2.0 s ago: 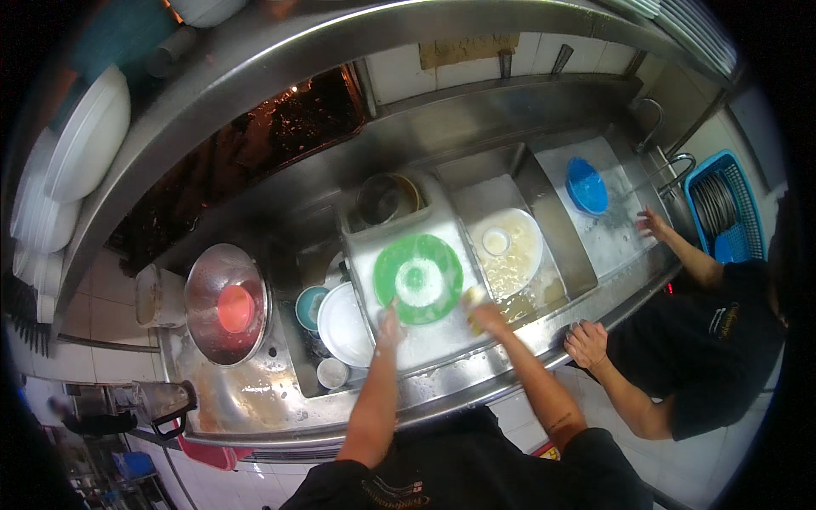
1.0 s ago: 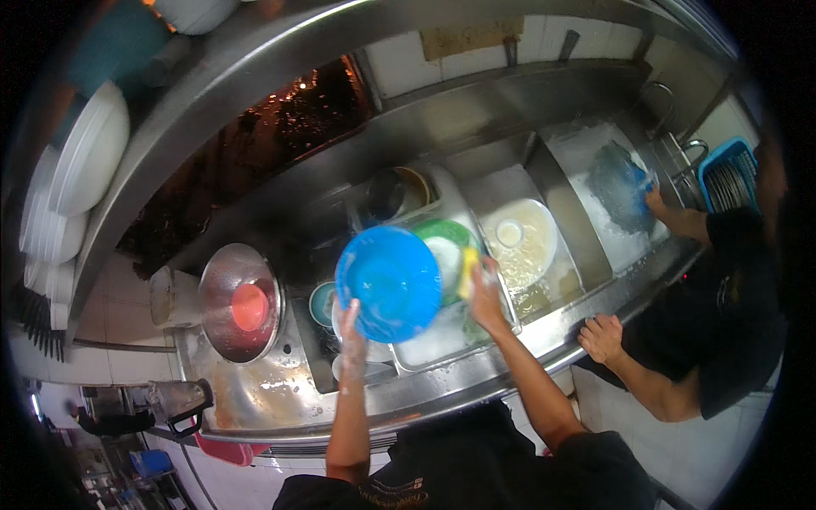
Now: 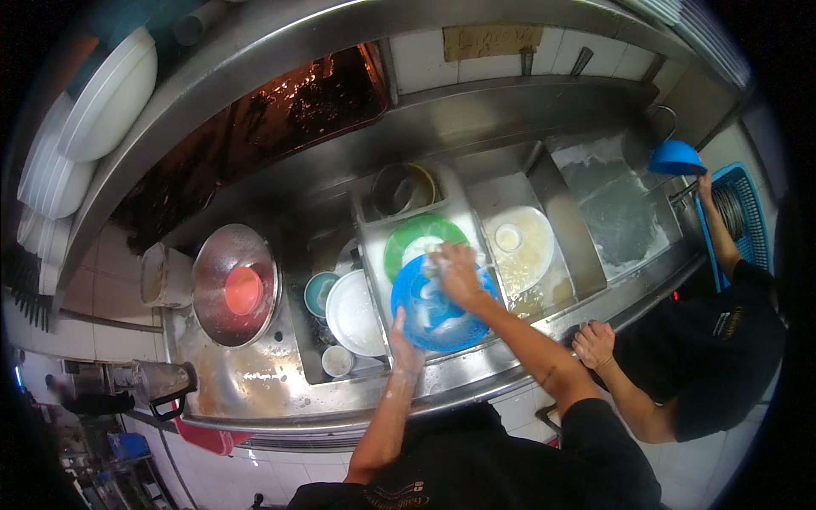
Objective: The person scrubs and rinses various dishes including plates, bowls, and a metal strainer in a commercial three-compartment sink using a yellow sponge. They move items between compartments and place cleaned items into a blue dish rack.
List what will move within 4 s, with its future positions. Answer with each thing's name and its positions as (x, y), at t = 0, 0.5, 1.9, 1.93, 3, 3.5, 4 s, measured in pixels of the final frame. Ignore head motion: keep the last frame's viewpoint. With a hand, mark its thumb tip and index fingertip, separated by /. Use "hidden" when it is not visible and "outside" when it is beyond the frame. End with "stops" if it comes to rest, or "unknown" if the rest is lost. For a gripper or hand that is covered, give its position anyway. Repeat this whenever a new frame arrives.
yellow sponge: (440, 261) (419, 317) (387, 248) (377, 257) (395, 287) (496, 260) (576, 235)
blue plastic bowl: (442, 302) (417, 299) (434, 245) (431, 252) (437, 279) (469, 262) (610, 210)
left hand: (388, 301)/(407, 288) (375, 301)/(398, 287) (403, 276)/(409, 273) (400, 276)/(406, 273) (396, 294)/(408, 285) (490, 305)/(492, 293) (428, 322)/(421, 318)
right hand: (434, 281)/(428, 270) (432, 311)/(426, 303) (395, 242)/(403, 226) (389, 242)/(397, 222) (400, 283)/(398, 267) (521, 292)/(499, 284) (585, 218)/(571, 224)

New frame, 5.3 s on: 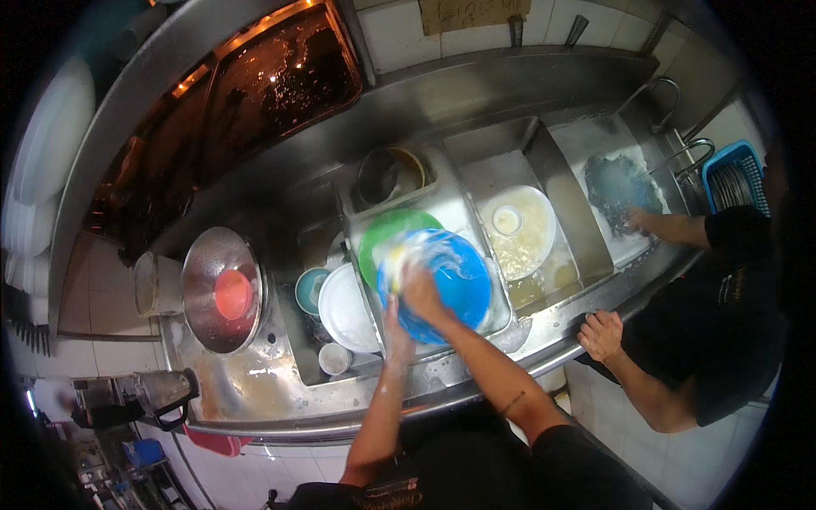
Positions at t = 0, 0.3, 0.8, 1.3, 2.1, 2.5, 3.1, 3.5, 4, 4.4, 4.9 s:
yellow sponge: (398, 270) (408, 286) (416, 330) (477, 283) (438, 242) (434, 266) (572, 239) (442, 301) (439, 300) (461, 291) (405, 262)
blue plastic bowl: (436, 287) (431, 293) (399, 288) (386, 299) (375, 280) (379, 266) (652, 169) stops
green plastic bowl: (398, 245) (398, 245) (398, 245) (398, 245) (398, 245) (398, 245) (398, 245) (474, 248) (464, 238) (458, 258) (429, 292)
left hand: (379, 298)/(387, 286) (376, 298)/(395, 286) (346, 289)/(376, 271) (354, 287)/(371, 278) (335, 285)/(347, 269) (369, 288)/(371, 277) (381, 293)/(393, 288) (393, 237)/(403, 229) (398, 232)/(398, 218) (392, 290)/(393, 279) (401, 295)/(402, 289)
right hand: (413, 284)/(413, 271) (411, 294)/(409, 286) (418, 341)/(415, 324) (469, 287)/(485, 273) (411, 256)/(412, 241) (426, 271)/(448, 250) (563, 232)/(559, 232) (432, 304)/(444, 292) (430, 299)/(446, 297) (458, 291)/(473, 279) (402, 287)/(415, 265)

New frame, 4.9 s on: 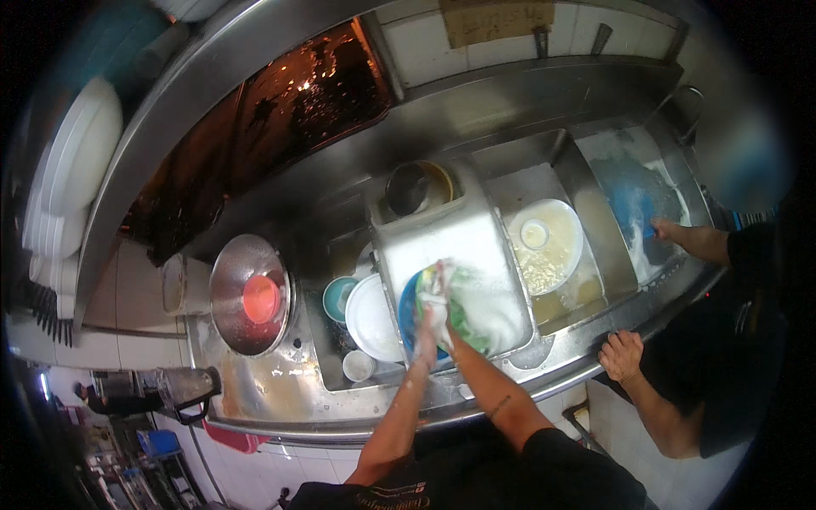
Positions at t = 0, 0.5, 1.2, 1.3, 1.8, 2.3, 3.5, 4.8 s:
yellow sponge: (432, 275) (418, 277) (429, 314) (460, 282) (451, 213) (407, 283) (518, 261) (471, 280)
green plastic bowl: (449, 310) (453, 297) (417, 293) (408, 315) (449, 290) (405, 278) (452, 287) (670, 183)
blue plastic bowl: (413, 316) (413, 316) (413, 316) (413, 316) (413, 316) (413, 316) (413, 316) (445, 309)
left hand: (427, 308)/(428, 302) (406, 300)/(428, 290) (371, 293)/(406, 278) (377, 295)/(404, 280) (427, 293)/(427, 278) (388, 276)/(392, 270) (407, 275)/(420, 279) (413, 304)/(434, 296)
right hand: (429, 300)/(442, 279) (424, 307)/(422, 296) (431, 334)/(425, 306) (442, 305)/(439, 281) (434, 245)/(441, 227) (419, 285)/(414, 259) (511, 266)/(507, 252) (473, 305)/(469, 291)

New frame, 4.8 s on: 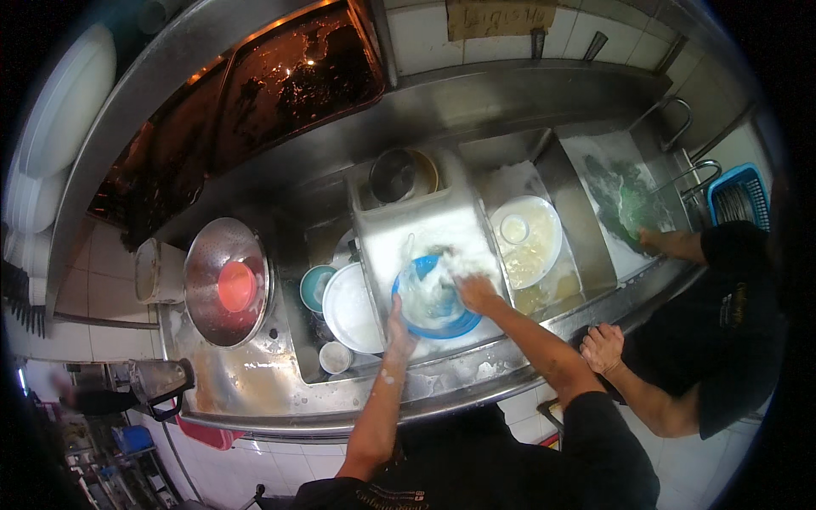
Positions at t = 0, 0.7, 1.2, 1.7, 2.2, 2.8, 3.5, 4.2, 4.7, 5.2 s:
yellow sponge: (453, 272) (426, 324) (467, 289) (427, 215) (440, 229) (387, 260) (382, 269) (377, 277) (470, 244) (605, 245)
blue plastic bowl: (436, 296) (426, 291) (401, 282) (431, 289) (399, 288) (422, 279) (414, 291) (440, 297) (426, 274) (620, 157)
left hand: (396, 292)/(416, 285) (375, 280)/(404, 271) (370, 274)/(384, 265) (384, 268)/(395, 270) (359, 272)/(380, 257) (379, 269)/(396, 253) (361, 284)/(379, 270) (387, 284)/(405, 267) (378, 281)/(392, 268) (412, 198)/(401, 190)
right hand: (455, 296)/(451, 282) (427, 333)/(423, 307) (462, 290)/(474, 281) (416, 237)/(414, 233) (436, 235)/(429, 233) (397, 280)/(381, 264) (402, 288)/(388, 277) (390, 281)/(381, 265) (468, 257)/(463, 247) (600, 231)/(589, 232)

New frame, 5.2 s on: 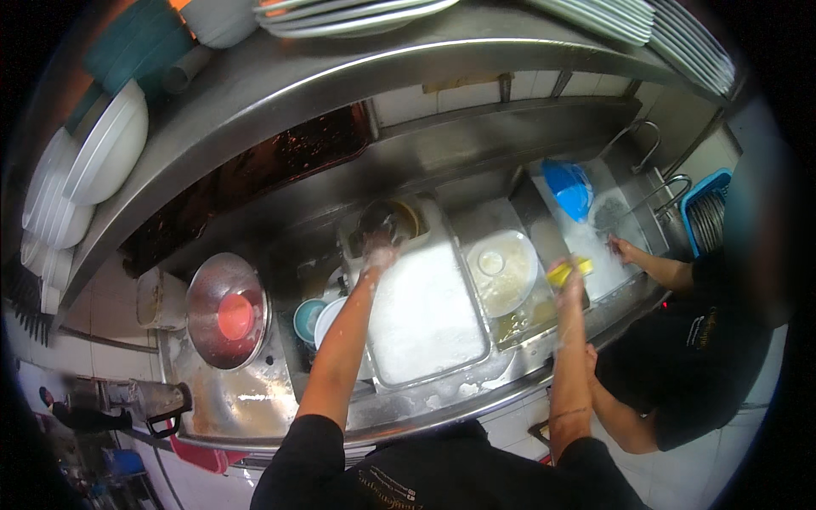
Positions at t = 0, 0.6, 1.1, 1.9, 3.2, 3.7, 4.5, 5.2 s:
yellow sponge: (569, 270) (438, 303) hidden hidden (423, 329) (435, 325) (455, 318) (431, 321)
small steel pot: (381, 223) (400, 302) (392, 302) (405, 310) (387, 303) (396, 283) (370, 269) (376, 305)
left hand: (391, 239)/(381, 232) (392, 321)/(393, 322) (408, 323)/(404, 318) (399, 317)/(403, 320) (409, 321)/(387, 313) (390, 301)/(381, 279) (403, 305)/(395, 289) (370, 321)/(386, 309)
right hand: (563, 258)/(553, 260) (426, 322)/(437, 311) (392, 318)/(393, 299) (397, 336)/(391, 320) (427, 318)/(415, 321) (398, 321)/(401, 308) (446, 333)/(453, 314) (431, 316)/(419, 313)

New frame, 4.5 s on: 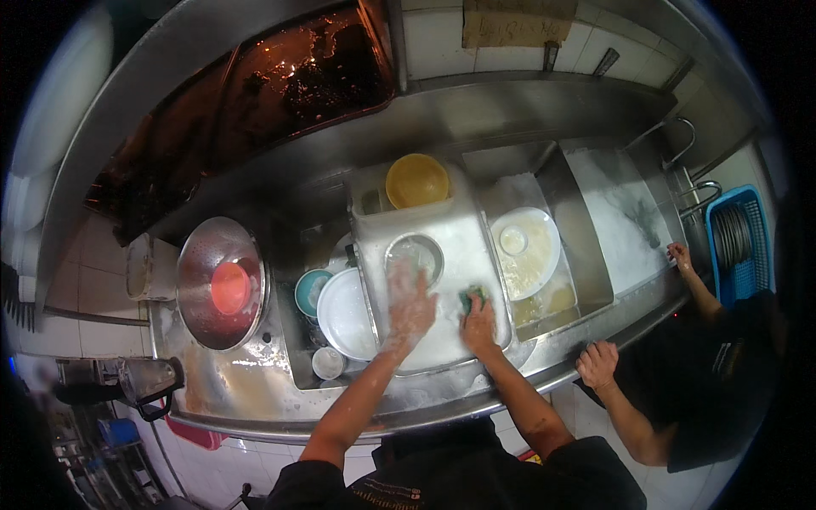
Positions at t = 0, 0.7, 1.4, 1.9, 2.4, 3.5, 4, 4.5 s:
yellow sponge: (476, 298) (451, 301) (502, 276) (443, 271) (436, 311) (423, 272) (500, 248) (566, 226)
small steel pot: (414, 261) (414, 309) (708, 204) stops
small yellow bowl: (417, 182) (417, 182) (405, 185) (432, 309) (420, 294) (439, 315) (451, 304) (548, 214)
left hand: (421, 283)/(413, 264) (382, 298)/(401, 285) (383, 181)/(374, 168) (403, 296)/(392, 290) (406, 292)/(400, 284) (427, 311)/(434, 303) (428, 302)/(425, 292) (405, 216)/(396, 207)
right hand: (464, 314)/(474, 294) (451, 296)/(437, 291) (510, 275)/(501, 273) (429, 304)/(433, 291) (443, 318)/(433, 303) (429, 278)/(428, 267) (433, 312)/(435, 299) (558, 231)/(564, 226)

